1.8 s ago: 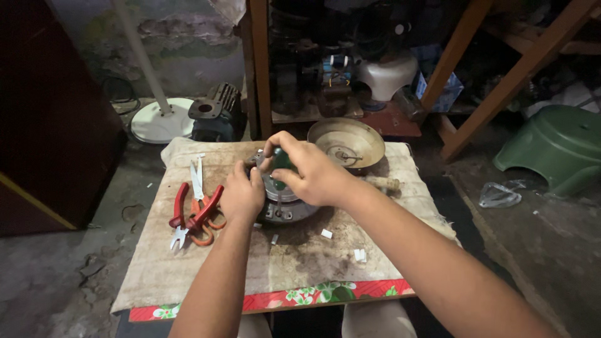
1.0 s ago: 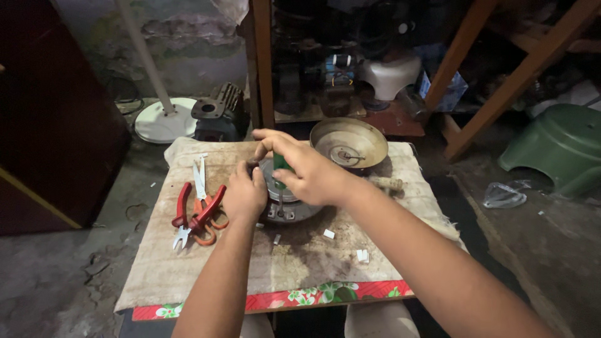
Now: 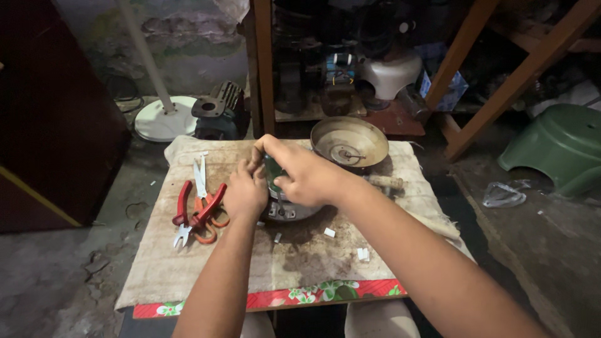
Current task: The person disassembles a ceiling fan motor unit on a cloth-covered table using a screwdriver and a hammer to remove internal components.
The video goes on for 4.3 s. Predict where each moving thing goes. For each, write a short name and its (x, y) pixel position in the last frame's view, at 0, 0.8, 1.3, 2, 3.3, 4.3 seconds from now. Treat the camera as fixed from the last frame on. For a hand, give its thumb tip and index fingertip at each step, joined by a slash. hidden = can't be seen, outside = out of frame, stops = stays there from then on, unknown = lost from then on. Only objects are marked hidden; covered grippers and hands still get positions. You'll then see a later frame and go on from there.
green-handled screwdriver: (273, 173) (283, 168) (283, 164) (335, 119) (336, 124) (333, 116)
right hand: (276, 181)/(258, 158) (274, 176)/(276, 145) (270, 175)/(274, 147) (328, 132)/(341, 94) (330, 121)/(332, 100) (323, 119)/(330, 100)

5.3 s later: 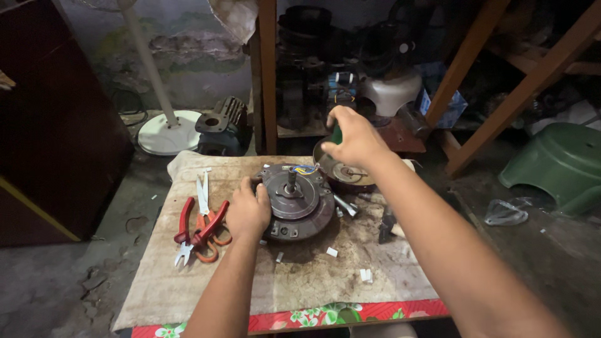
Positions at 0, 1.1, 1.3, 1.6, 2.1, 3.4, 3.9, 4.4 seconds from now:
green-handled screwdriver: (336, 137) (332, 138) (326, 139) (330, 132) (338, 138) (344, 140) (326, 145) (341, 148)
right hand: (323, 144)/(329, 122) (325, 150)/(334, 134) (316, 145)/(316, 132) (317, 137)/(328, 117) (331, 141)/(328, 125) (349, 106)/(337, 117) (322, 106)/(325, 126) (346, 109)/(349, 131)

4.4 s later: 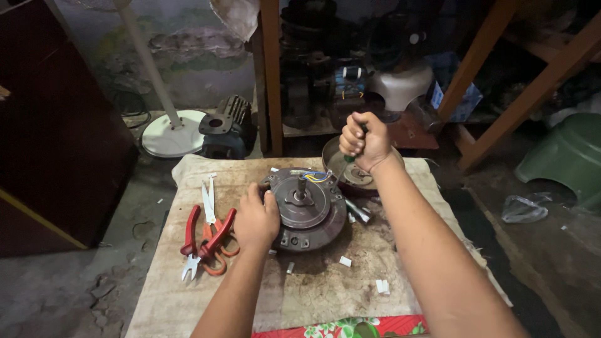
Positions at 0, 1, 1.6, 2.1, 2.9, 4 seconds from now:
green-handled screwdriver: (353, 151) (347, 147) (355, 149) (353, 159) (362, 170) (312, 215)
right hand: (357, 110)/(361, 133) (360, 106)/(350, 137) (361, 113)/(365, 136) (370, 117)/(362, 133) (381, 131)/(371, 154) (312, 201)/(317, 221)

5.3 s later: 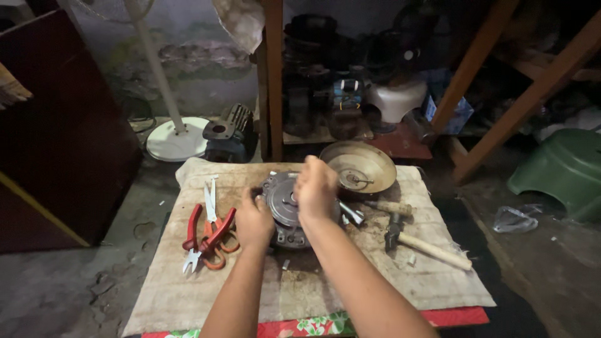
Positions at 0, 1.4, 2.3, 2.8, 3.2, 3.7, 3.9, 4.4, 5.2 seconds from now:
green-handled screwdriver: (306, 199) (302, 198) (302, 207) (293, 209) (291, 199) (298, 203) (291, 192) (319, 201) (296, 199)
right hand: (310, 158)/(308, 179) (312, 151)/(308, 182) (304, 178)/(304, 207) (293, 188)/(287, 207) (286, 161)/(285, 186) (296, 173)/(297, 195) (291, 158)/(298, 193) (337, 157)/(330, 184) (299, 151)/(300, 178)

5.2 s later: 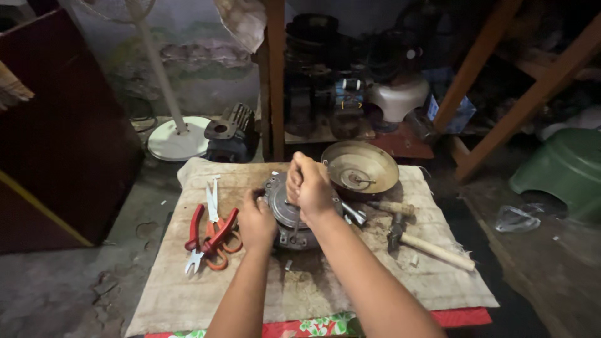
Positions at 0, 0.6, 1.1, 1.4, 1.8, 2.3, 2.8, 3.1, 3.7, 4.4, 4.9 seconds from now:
green-handled screwdriver: (300, 202) (313, 175) (282, 151) (279, 143) (286, 147) (274, 147) (264, 147) (280, 146) (288, 140) (312, 157) (290, 176)
left hand: (261, 198)/(259, 191) (261, 196)/(244, 191) (262, 199)/(251, 198) (262, 199)/(252, 196) (261, 199)/(250, 198) (262, 200)/(251, 197) (262, 201)/(250, 197) (263, 203)/(252, 204) (264, 200)/(253, 199) (263, 202)/(255, 216) (259, 223)/(254, 222)
right hand: (304, 154)/(304, 181) (327, 142)/(315, 153) (279, 124)/(282, 121) (274, 151)/(274, 124) (281, 148)/(284, 122) (267, 157)/(268, 133) (258, 152)/(260, 133) (268, 142)/(283, 123) (282, 135)/(289, 121) (312, 150)/(318, 135) (281, 174)/(287, 155)

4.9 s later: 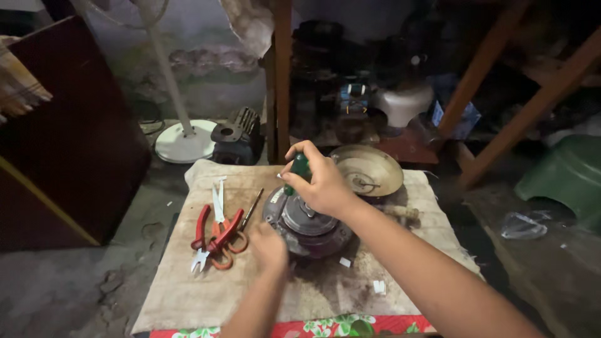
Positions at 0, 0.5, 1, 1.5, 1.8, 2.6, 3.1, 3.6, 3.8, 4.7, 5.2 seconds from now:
green-handled screwdriver: (296, 176) (293, 181) (289, 184) (274, 187) (272, 186) (273, 188) (277, 185) (261, 194) (257, 192) (265, 189) (277, 191)
left hand: (264, 224)/(258, 222) (265, 203)/(274, 202) (265, 204)/(279, 205) (266, 206)/(279, 210) (269, 208)/(277, 207) (265, 211)/(273, 205) (265, 208)/(274, 207) (266, 210)/(272, 203) (265, 211)/(269, 208) (266, 208)/(270, 200) (265, 207)/(266, 206)
right hand: (288, 174)/(293, 156) (278, 183)/(292, 163) (275, 185)/(287, 165) (263, 162)/(262, 174) (268, 155)/(257, 167) (269, 154)/(262, 172) (281, 152)/(277, 172) (245, 167)/(244, 187) (238, 162)/(245, 186) (256, 165)/(261, 187) (283, 150)/(272, 173)

